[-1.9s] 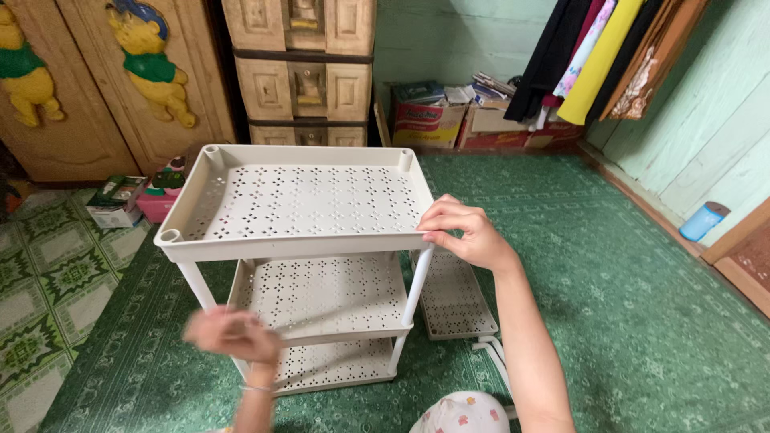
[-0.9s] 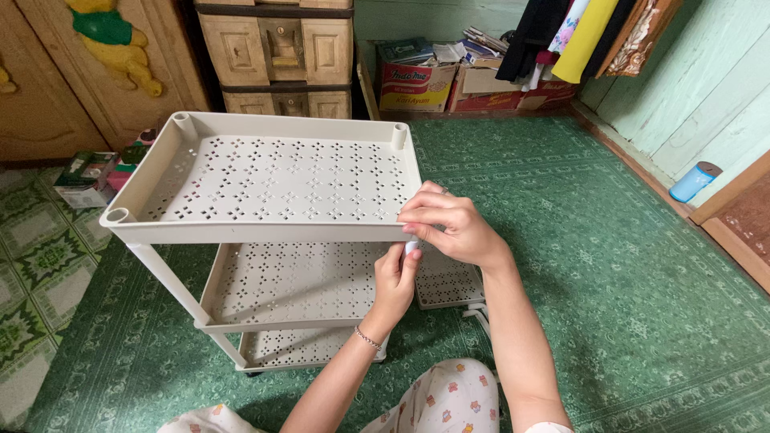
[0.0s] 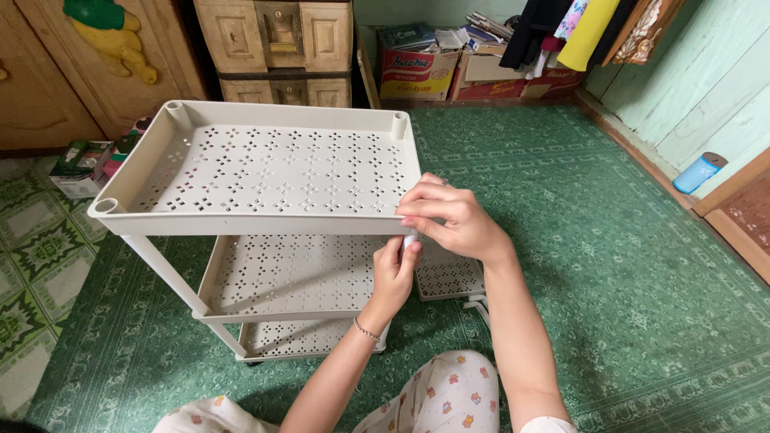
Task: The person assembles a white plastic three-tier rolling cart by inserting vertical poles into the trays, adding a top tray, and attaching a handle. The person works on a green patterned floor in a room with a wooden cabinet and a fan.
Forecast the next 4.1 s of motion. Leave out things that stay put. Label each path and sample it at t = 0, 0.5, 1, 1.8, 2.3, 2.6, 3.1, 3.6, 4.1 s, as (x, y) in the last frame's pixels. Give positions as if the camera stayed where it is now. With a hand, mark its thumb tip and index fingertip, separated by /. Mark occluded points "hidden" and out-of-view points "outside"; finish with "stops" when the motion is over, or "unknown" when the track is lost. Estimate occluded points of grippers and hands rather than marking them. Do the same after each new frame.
white three-tier plastic cart: (286, 235) (282, 235) (281, 230) (260, 208) (244, 212) (245, 211) (234, 218) stops
left hand: (416, 242)/(416, 237) (415, 243)/(415, 242) (409, 245)/(412, 247) (268, 245)/(299, 249) (178, 246)/(212, 251) (166, 245)/(187, 231) (335, 215)/(315, 194) (338, 208)/(325, 188) (337, 214)/(329, 196)
right hand: (402, 228)/(400, 218) (399, 227)/(402, 221) (397, 230)/(399, 226) (385, 154)/(371, 129) (339, 174)/(337, 161) (324, 176)/(310, 165) (317, 187)/(302, 176) (320, 182)/(309, 175) (320, 189)/(307, 184)

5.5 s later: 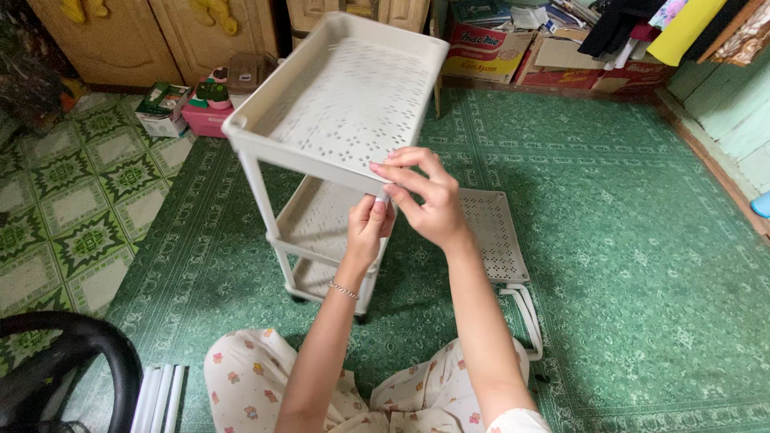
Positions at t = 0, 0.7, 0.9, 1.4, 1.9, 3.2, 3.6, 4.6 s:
white three-tier plastic cart: (333, 171) (331, 179) (329, 175) (317, 179) (311, 189) (309, 164) stops
left hand: (380, 200)/(388, 210) (224, 196)/(260, 202) (200, 177)/(230, 171) (339, 211)/(332, 212) (430, 197)/(429, 182) (253, 187)/(278, 196) (240, 184)/(235, 170) (396, 197)/(383, 175)
right hand: (387, 192)/(379, 170) (470, 123)/(469, 88) (465, 125)/(458, 105) (450, 150)/(448, 130) (443, 169)/(436, 161) (410, 129)/(397, 113) (398, 132)/(392, 122) (391, 159)/(388, 136)

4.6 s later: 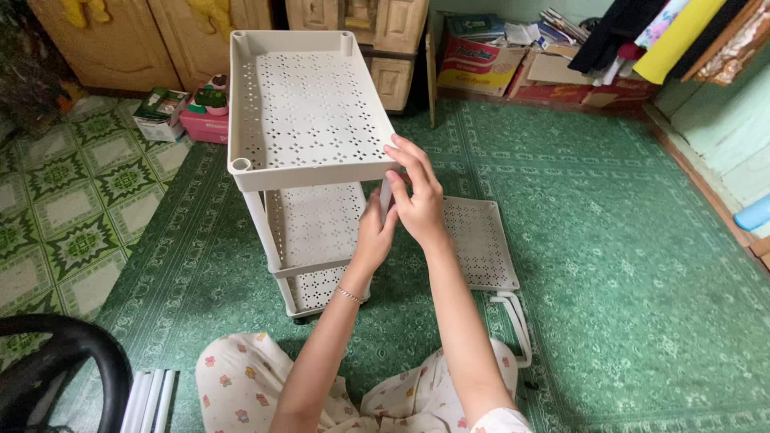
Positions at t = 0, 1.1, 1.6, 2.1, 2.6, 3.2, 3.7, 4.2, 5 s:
white three-tier plastic cart: (313, 178) (314, 184) (311, 186) (253, 218) (253, 218) (253, 218) (253, 218) (317, 171) (330, 173)
white plastic pole: (165, 402) (165, 402) (165, 402) (165, 402) (165, 402) (151, 383) (214, 271) (400, 216) (402, 197)
left hand: (396, 206)/(383, 185) (275, 195)/(268, 169) (326, 206)/(298, 172) (89, 366)/(69, 357) outside (154, 421)/(137, 410) (211, 305)/(186, 291) (319, 246)/(318, 233) (339, 244)/(341, 238)
right hand: (391, 170)/(389, 149) (382, 179)/(392, 158) (375, 168)/(379, 152) (181, 315)/(169, 312) (157, 372)/(141, 371) (178, 367)/(164, 352) (192, 286)/(185, 265) (379, 207)/(384, 191) (365, 171)/(382, 173)

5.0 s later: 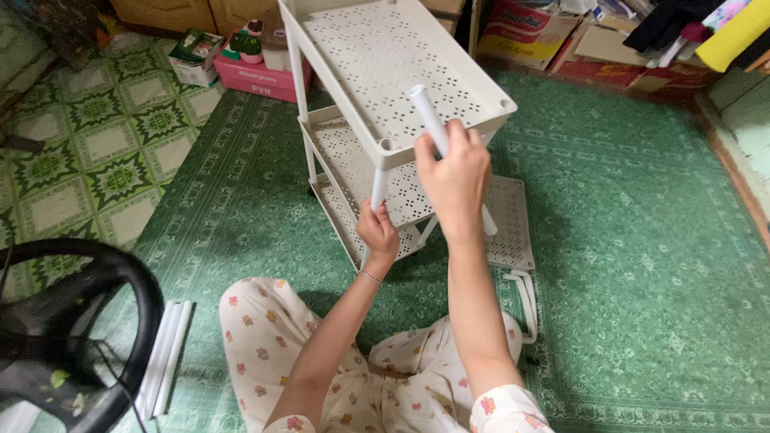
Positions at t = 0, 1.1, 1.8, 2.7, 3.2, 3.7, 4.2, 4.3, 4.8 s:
white three-tier plastic cart: (383, 130) (355, 111) (367, 160) (372, 185) (369, 185) (366, 173) (369, 160) (372, 154) (380, 150)
white plastic pole: (455, 162) (428, 150) (475, 214) (575, 256) (545, 232) (502, 227) (470, 231) stops
left hand: (380, 203)/(380, 197) (402, 198)/(405, 192) (433, 279)/(436, 259) (443, 178)/(453, 171) (443, 176)/(453, 170) (433, 175)/(436, 171) (426, 181)/(431, 174) (425, 183)/(430, 176) (418, 201)/(424, 191)
right hand: (426, 131)/(442, 136) (414, 153)/(422, 148) (460, 206)/(477, 186) (621, 261)/(576, 268) (556, 216)/(541, 239) (499, 214)/(494, 225) (499, 225)/(499, 197) (474, 220)/(474, 184) (448, 234)/(445, 194)

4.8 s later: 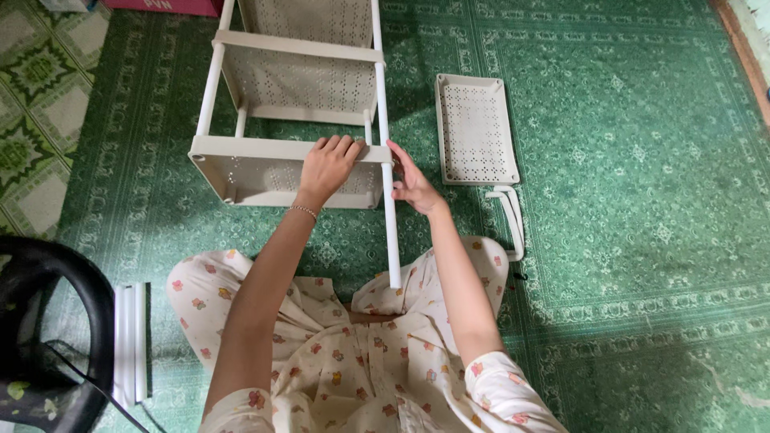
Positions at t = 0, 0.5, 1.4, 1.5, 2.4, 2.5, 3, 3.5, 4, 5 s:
white three-tier plastic cart: (301, 87) (301, 90) (294, 99) (291, 100) (301, 98) (301, 98) (301, 98) (301, 98) (301, 98) (290, 119)
white plastic pole: (391, 224) (391, 224) (389, 208) stops
white plastic pole: (140, 340) (140, 340) (140, 340) (140, 340) (140, 340) (140, 340) (136, 336) (113, 341) (235, 221) (225, 229)
left hand: (353, 156)/(360, 142) (352, 159)/(364, 138) (384, 146)/(383, 149) (384, 145)/(383, 147) (211, 209)/(210, 197) (168, 241)/(164, 230) (137, 370)/(119, 359) (121, 361)/(104, 362) (222, 248)/(228, 238) (220, 253)/(223, 240)
right hand: (390, 197)/(387, 142) (384, 189)/(396, 140) (392, 231)/(384, 249) (395, 229)/(386, 248) (259, 251)/(256, 249) (225, 274)/(219, 271) (180, 321)/(168, 319) (182, 300)/(170, 299) (256, 180)/(245, 144) (262, 180)/(252, 160)

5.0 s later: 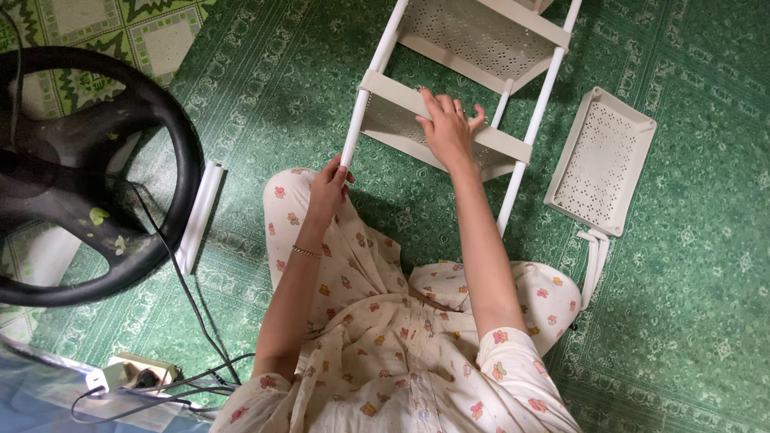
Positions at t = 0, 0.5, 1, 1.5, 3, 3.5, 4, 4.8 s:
white three-tier plastic cart: (467, 63) (475, 65) (485, 57) (495, 55) (491, 50) (485, 60) stops
white plastic pole: (350, 142) (354, 137) (362, 137) (370, 126) (369, 139) (361, 158) stops
white plastic pole: (203, 219) (203, 219) (203, 219) (203, 219) (203, 219) (203, 219) (203, 219) (226, 181)
left hand: (343, 166)/(348, 154) (345, 168)/(349, 150) (358, 162)/(357, 148) (373, 134)/(370, 135) (377, 138)/(382, 147) (308, 141)/(310, 131) (205, 224)/(206, 213) (227, 206)/(216, 200)
right hand: (421, 116)/(423, 90) (427, 120)/(430, 93) (435, 119)/(437, 89) (392, 58)/(389, 57) (395, 69)/(390, 75) (408, 81)/(401, 66) (303, 147)/(289, 142) (337, 157)/(328, 154)

